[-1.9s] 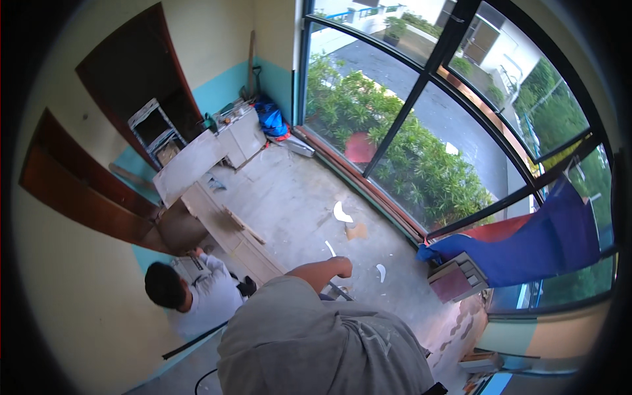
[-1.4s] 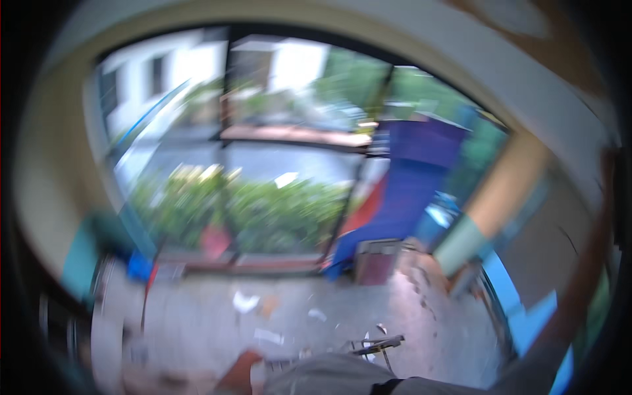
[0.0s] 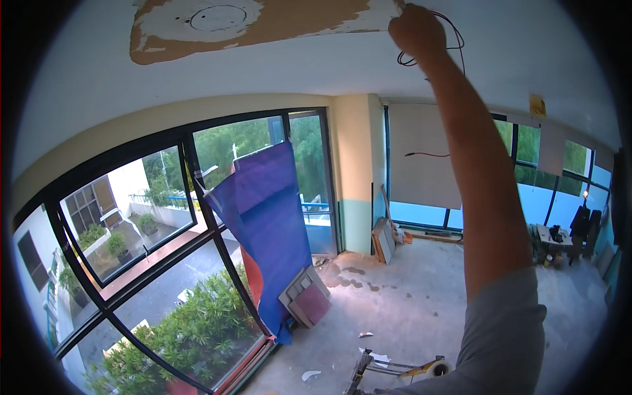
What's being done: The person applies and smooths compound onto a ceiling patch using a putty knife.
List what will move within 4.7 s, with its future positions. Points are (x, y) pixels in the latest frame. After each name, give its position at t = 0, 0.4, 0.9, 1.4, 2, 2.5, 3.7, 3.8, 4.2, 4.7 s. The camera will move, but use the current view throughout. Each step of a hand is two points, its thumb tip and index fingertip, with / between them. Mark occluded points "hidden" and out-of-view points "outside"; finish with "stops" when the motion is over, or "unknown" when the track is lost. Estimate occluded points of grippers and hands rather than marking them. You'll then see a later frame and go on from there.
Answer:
metal plastering trowel: (403, 8) (428, 31) (426, 81) (372, 69) (381, 101) (392, 42) (399, 37) (399, 37) (413, 42) (379, 29)
left hand: (293, 387)/(288, 386) outside outside (324, 306)/(313, 294) (388, 97)/(374, 92) (390, 21)/(372, 17) (391, 19)/(384, 20) (385, 17)/(379, 19) (402, 12)/(390, 13) (385, 16)/(376, 22)
right hand: (400, 18)/(406, 16) (411, 12)/(415, 16) (419, 70)/(422, 70) (375, 82)/(381, 79) (419, 217)/(425, 178) (431, 367)/(441, 364) (429, 363)/(440, 360) stops

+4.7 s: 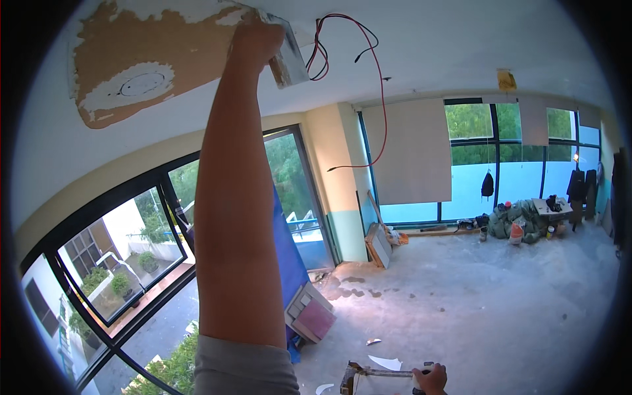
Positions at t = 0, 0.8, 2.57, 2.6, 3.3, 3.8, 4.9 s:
metal plastering trowel: (281, 51) (276, 59) (258, 61) (259, 64) (293, 57) (295, 52) (309, 81)
left hand: (282, 37)/(279, 45) (269, 37)/(254, 38) (259, 55)/(246, 50) (258, 47)/(242, 43) (277, 38)/(260, 43) (286, 44)/(274, 35) (300, 62)/(284, 59)

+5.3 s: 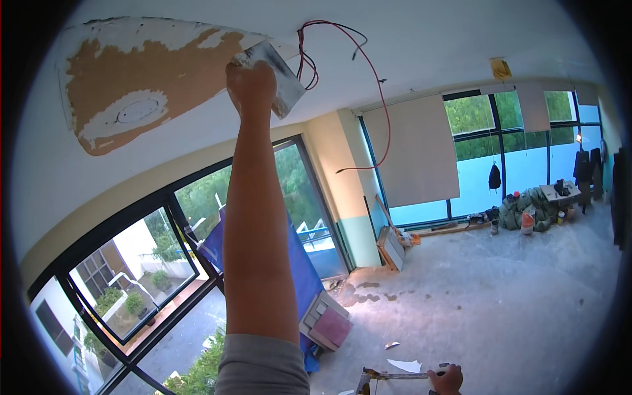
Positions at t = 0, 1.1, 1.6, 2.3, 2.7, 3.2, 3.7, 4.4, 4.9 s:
metal plastering trowel: (275, 79) (283, 65) (286, 76) (286, 75) (283, 70) (266, 68) (273, 77) (268, 70) (280, 79)
left hand: (258, 63)/(242, 67) (275, 55)/(260, 56) (269, 63)/(252, 63) (275, 61)/(256, 65) (268, 56)/(257, 55) (269, 72)/(258, 66) (264, 60)/(247, 59) (272, 63)/(260, 54) (268, 64)/(252, 63)

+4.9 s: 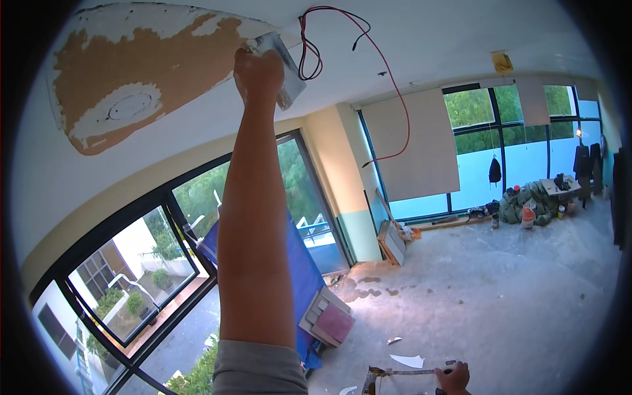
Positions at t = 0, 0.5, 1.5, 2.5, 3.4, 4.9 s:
metal plastering trowel: (279, 69) (284, 63) (285, 57) (264, 47) (293, 61) (296, 65)
left hand: (267, 53)/(249, 53) (272, 46)/(254, 47) (281, 41)/(268, 42) (265, 50)/(251, 44) (278, 48)/(261, 47) (284, 49)/(263, 57)

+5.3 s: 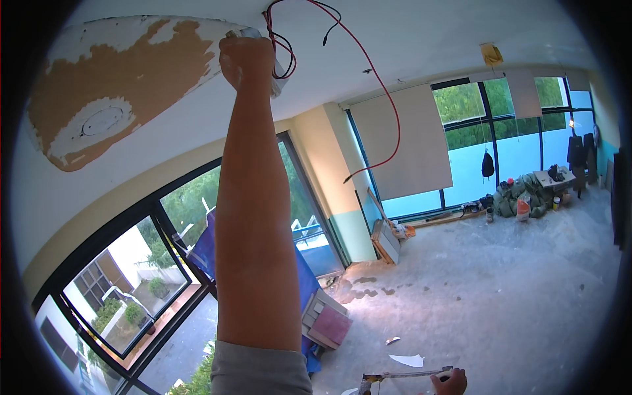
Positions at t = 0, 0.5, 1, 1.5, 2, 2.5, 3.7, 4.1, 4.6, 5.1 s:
metal plastering trowel: (262, 57) (259, 56) (269, 80) (248, 77) (349, 341) (367, 378) (184, 86) (137, 49) (163, 219) (340, 383)
left hand: (251, 43)/(236, 49) (251, 48)/(231, 52) (255, 66)/(240, 69) (246, 61)/(230, 61) (358, 340)/(355, 340) (371, 383)/(370, 381) (177, 92)/(180, 90) (135, 51)/(130, 50) (163, 221)/(150, 216) (333, 373)/(328, 372)
right hand: (435, 378)/(451, 372) (435, 378)/(450, 373) (434, 378)/(450, 373) (436, 379)/(450, 372) (439, 378)/(450, 373) (445, 378)/(452, 375) (432, 385)/(448, 370) (432, 385)/(448, 369) (435, 378)/(447, 366) outside/(365, 377)

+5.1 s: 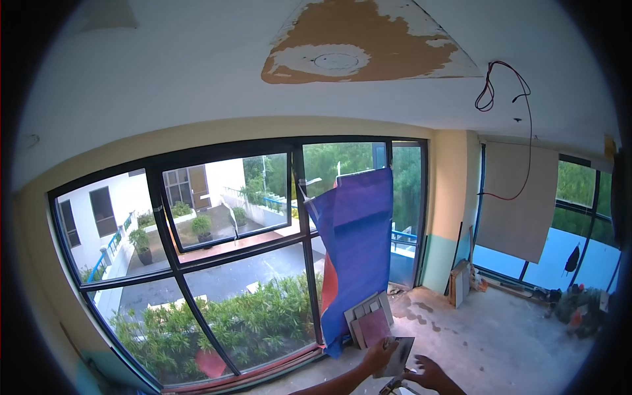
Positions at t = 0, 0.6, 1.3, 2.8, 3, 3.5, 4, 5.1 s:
metal plastering trowel: (394, 356) (348, 376) (282, 362) (322, 376) (328, 351) (370, 234) hidden (355, 21)
left hand: (398, 344)/(390, 344) (357, 375)/(347, 366) (283, 352)/(274, 349) (324, 381)/(315, 373) (323, 384)/(314, 376) outside outside outside
right hand: (404, 378)/(414, 361) (344, 379)/(338, 371) (327, 385)/(336, 365) (316, 371)/(315, 365) (323, 344)/(324, 340) (378, 228)/(374, 218) unknown

